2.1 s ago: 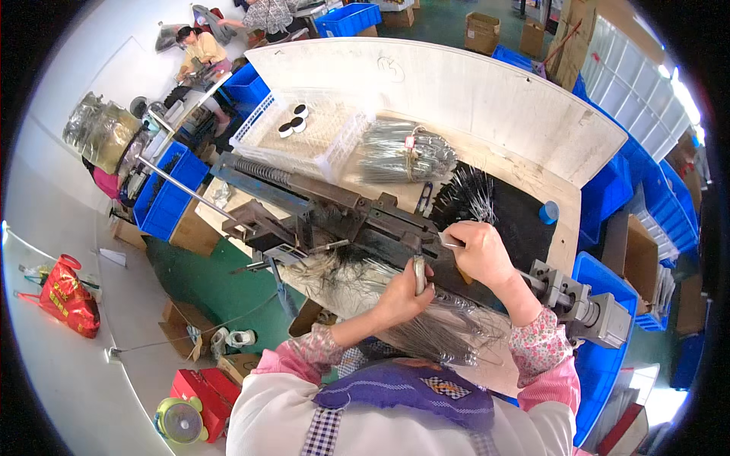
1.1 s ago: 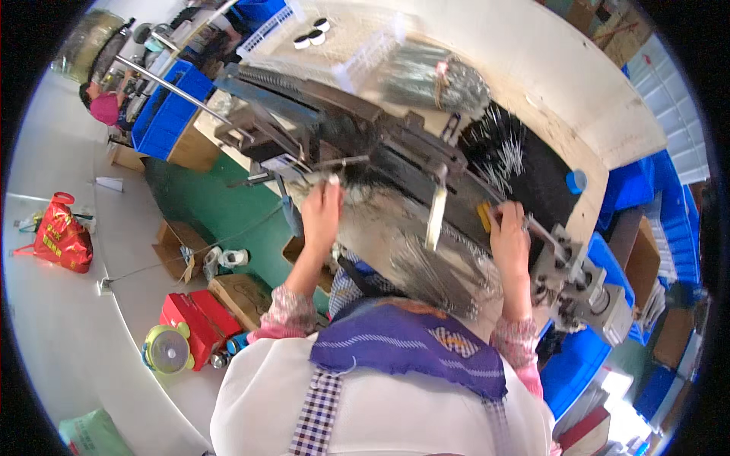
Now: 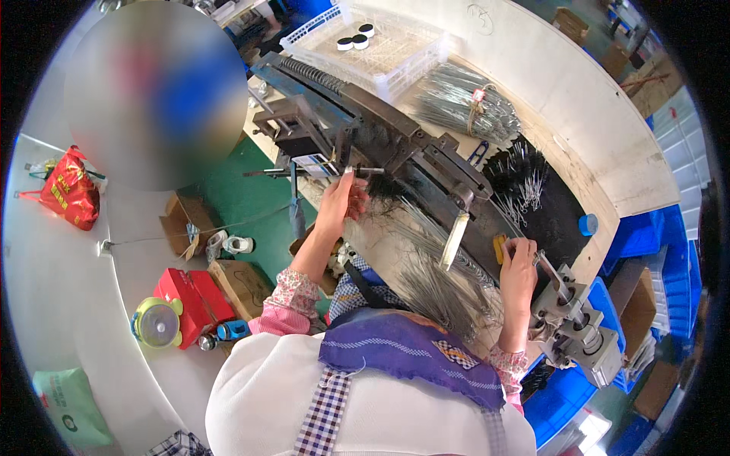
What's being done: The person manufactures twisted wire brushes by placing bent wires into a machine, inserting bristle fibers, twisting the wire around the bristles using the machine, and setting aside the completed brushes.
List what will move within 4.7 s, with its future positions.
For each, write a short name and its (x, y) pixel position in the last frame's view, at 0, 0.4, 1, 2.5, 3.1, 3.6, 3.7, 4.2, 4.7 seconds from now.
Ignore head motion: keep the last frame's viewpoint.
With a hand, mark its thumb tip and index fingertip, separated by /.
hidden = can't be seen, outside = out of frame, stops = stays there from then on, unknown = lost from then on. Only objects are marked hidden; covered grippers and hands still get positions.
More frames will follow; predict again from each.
yellow bristle holder: (500, 249) (496, 249) hidden (511, 222) (514, 220) (499, 212) (511, 207) (504, 207) (503, 215)
flat grey metal block: hidden hidden hidden (541, 199) (505, 201) hidden hidden hidden hidden
left hand: (344, 170)/(363, 184) (391, 192)/(401, 203) (504, 222)/(503, 240) (481, 194)/(524, 226) (467, 178)/(516, 211) (459, 189)/(505, 217) (463, 188)/(508, 217) (460, 194)/(495, 217) (459, 194)/(506, 221)
right hand: (507, 250)/(513, 246) (505, 253)/(510, 246) (500, 251)/(509, 243) (528, 213)/(538, 195) (516, 212)/(515, 208) (517, 232)/(515, 224) (511, 242)/(507, 229) (498, 234)/(499, 220) (506, 234)/(506, 217)

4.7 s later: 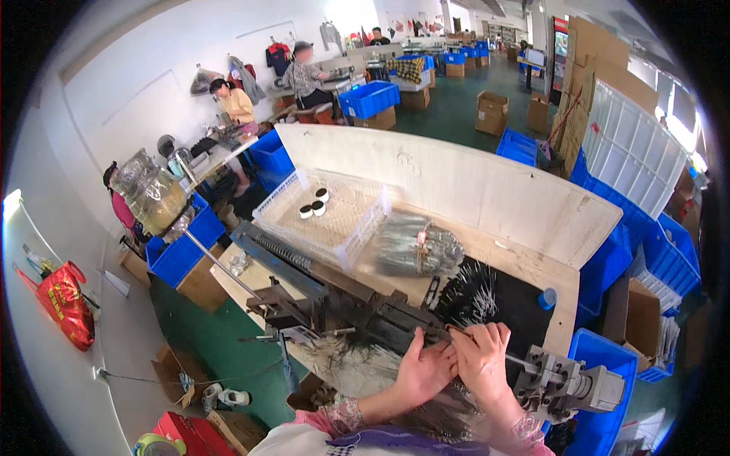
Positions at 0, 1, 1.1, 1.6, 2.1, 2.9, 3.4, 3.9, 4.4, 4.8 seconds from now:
bent wire for a brush: hidden (456, 334) (455, 334) (455, 335) (455, 334) (457, 332) (459, 341) (462, 336) (469, 342) (448, 331)
left hand: (416, 327)/(460, 334) (424, 312)/(466, 325) (424, 311)/(467, 325) (424, 314)/(465, 323) (424, 313)/(464, 324) (419, 313)/(456, 319) (422, 320)/(459, 323) (423, 315)/(461, 317) (425, 322)/(455, 331) (414, 314)/(437, 337)
right hand: (461, 344)/(456, 332) (474, 326)/(473, 322) (474, 325)/(472, 320) (471, 326)/(469, 320) (470, 324)/(468, 318) (472, 320)/(472, 316) (531, 368)/(532, 368) (519, 350)/(519, 342) (489, 322)/(490, 305) (469, 337)/(470, 314)

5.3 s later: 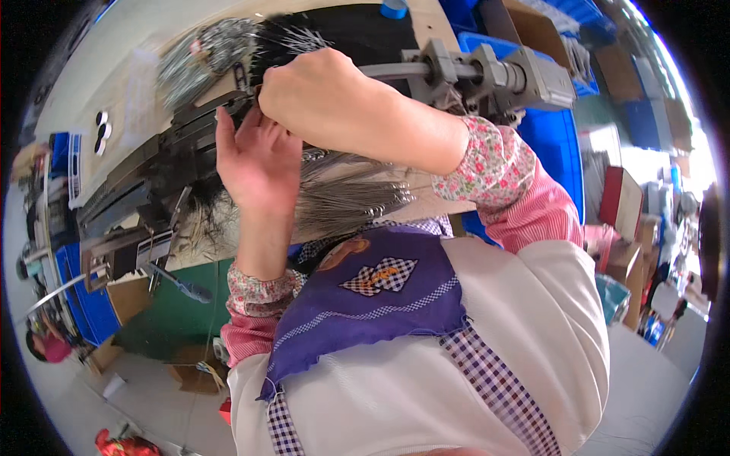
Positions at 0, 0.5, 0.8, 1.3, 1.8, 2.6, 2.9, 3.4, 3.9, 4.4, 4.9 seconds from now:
yellow bristle holder: (306, 97) (340, 102) stops
flat grey metal block: (377, 136) (437, 180) (446, 185) (462, 195) (543, 148) (469, 145) (420, 158) (419, 165) (325, 89) (323, 105) (336, 77)
white-handled clamp lever: hidden (280, 160) (280, 160) (280, 160) (280, 160) (280, 160) (280, 160) (280, 160) (287, 149) (210, 182) (210, 182)
bent wire for a brush: (279, 93) (302, 87) (302, 87) (302, 87) (302, 87) (302, 87) (302, 87) (302, 87) (302, 87) (292, 93) hidden
bent wire for a brush: hidden hidden hidden (409, 199) (474, 149) (409, 183) (353, 217) (354, 198) (298, 82) (279, 98) (267, 99)
left hand: (220, 113)/(269, 87) (307, 112)/(338, 107) outside unknown
right hand: (299, 112)/(298, 102) (431, 189)/(439, 174) (437, 192)/(448, 181) (444, 203)/(456, 192) (507, 153)/(516, 155) (433, 161)/(438, 158) (386, 177)/(393, 165) (396, 177)/(392, 168) (348, 83)/(338, 80) (346, 98)/(340, 92) (343, 87)/(338, 70)

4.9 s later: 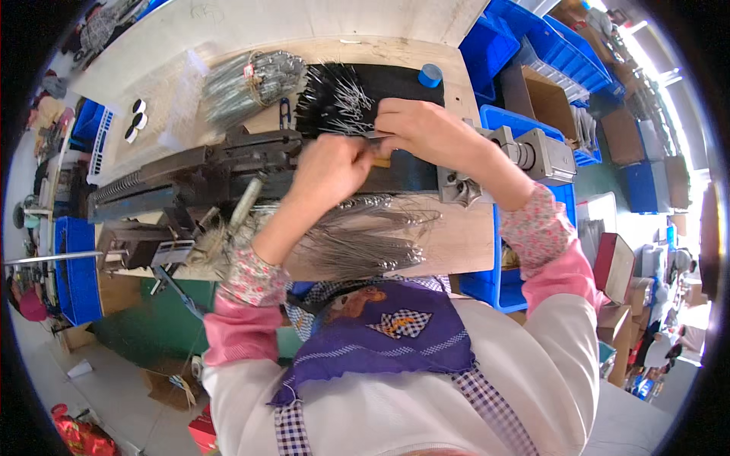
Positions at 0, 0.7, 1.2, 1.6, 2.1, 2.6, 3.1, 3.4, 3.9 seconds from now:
yellow bristle holder: (381, 161) (381, 161) (381, 161) (382, 161) (425, 259) (332, 138) (329, 140) (332, 141) (323, 140)
flat grey metal block: (378, 136) (319, 139) (362, 203) (392, 223) (429, 247) (396, 184) (349, 107) (338, 122) (335, 135)
white-handled clamp lever: (245, 205) (249, 202) (305, 201) stops
bent wire for a brush: (318, 142) (302, 140) (341, 140) (341, 140) (341, 140) (335, 145) (330, 146) stops
left hand: (362, 153)/(357, 159) (263, 190)/(284, 197) (263, 216)/(272, 223) (205, 224)/(219, 223) (362, 143)/(371, 159) (335, 144)/(349, 154) (280, 143)/(338, 124) (278, 154)/(336, 134) (282, 149)/(333, 137)
right hand: (382, 147)/(381, 130) (314, 145)/(313, 134) (355, 184)/(344, 175) (394, 159)/(397, 152) (427, 250)/(428, 239) (348, 132)/(340, 126) (366, 125)/(352, 111) (352, 124)/(342, 118) (354, 132)/(343, 129)

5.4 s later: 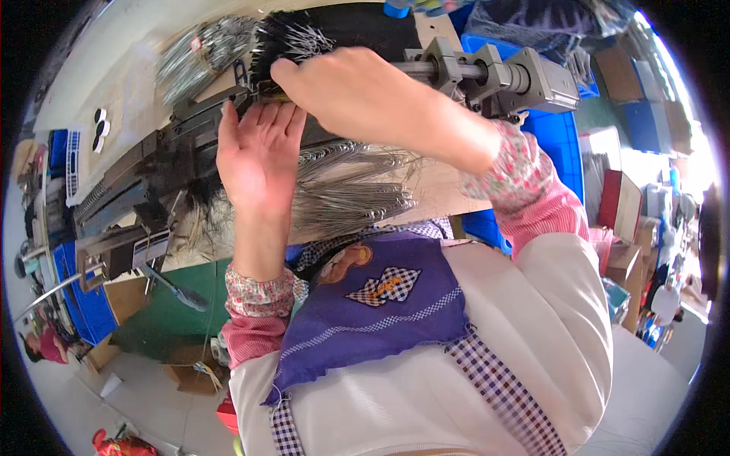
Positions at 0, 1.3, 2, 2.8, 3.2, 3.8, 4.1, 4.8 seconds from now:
yellow bristle holder: (271, 91) (333, 109) stops
flat grey metal block: hidden (403, 234) (318, 92) (532, 144) (589, 176) (298, 62) (274, 89) (269, 93)
white-handled clamp lever: (259, 164) (259, 164) (222, 138) (188, 184) (188, 184) (188, 184) (188, 184) (242, 149)
bent wire for a brush: (274, 100) (301, 89) hidden hidden hidden hidden hidden hidden
bent wire for a brush: hidden hidden hidden hidden hidden (255, 71) (253, 97) (254, 100)
left hand: (226, 103)/(269, 96) (376, 264)/(350, 196) (191, 166)/(198, 187) (311, 199)/(326, 193) (335, 132)/(327, 141) (242, 95)/(244, 88) (224, 171)/(248, 186) (236, 152)/(265, 143)
right hand: (314, 102)/(312, 87) (420, 213)/(405, 190) (344, 92)/(337, 85) (510, 174)/(510, 173) (565, 150)/(561, 143) (279, 83)/(278, 69) (269, 100)/(267, 91) (271, 102)/(271, 96)

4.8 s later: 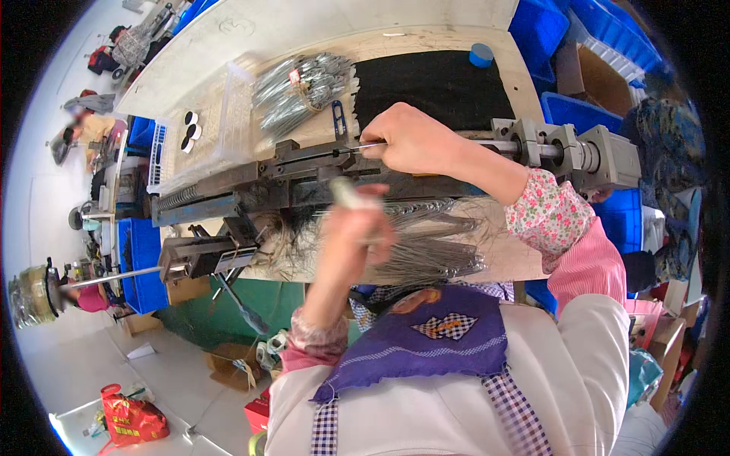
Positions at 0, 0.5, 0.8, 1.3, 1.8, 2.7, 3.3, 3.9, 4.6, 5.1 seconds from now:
yellow bristle holder: (426, 167) (426, 167) (431, 166) (434, 167) (427, 151) (408, 112) (386, 140) (381, 143) (375, 148) (364, 147)
flat grey metal block: (372, 144) (414, 150) (434, 154) (438, 158) (426, 141) (393, 100) (390, 100) (367, 146) (376, 141) (372, 155)
white-handled clamp lever: (347, 196) (348, 214) (348, 214) (348, 214) (348, 214) (348, 214) (348, 214) hidden hidden hidden
blue-handled lever: (252, 318) (252, 318) (247, 290) (259, 301) stops
bent wire for a brush: (358, 148) (396, 146) (396, 146) (396, 146) (396, 146) (396, 146) (393, 143) (375, 158) stops
left hand: (340, 196)/(366, 192) (225, 317)/(215, 319) (273, 277)/(259, 270) (268, 227)/(283, 226) (433, 148)/(445, 170) (392, 142)/(407, 155) (369, 145)/(408, 150) (333, 164)/(383, 139) (331, 161)/(380, 143) (329, 160)/(378, 144)
right hand: (373, 153)/(373, 146) (436, 198)/(423, 176) (437, 158)/(438, 146) (443, 162)/(442, 153) (431, 166)/(434, 155) (423, 108)/(411, 100) (391, 127)/(383, 126) (398, 152)/(381, 140) (403, 137)/(393, 133) (395, 144)/(386, 141)

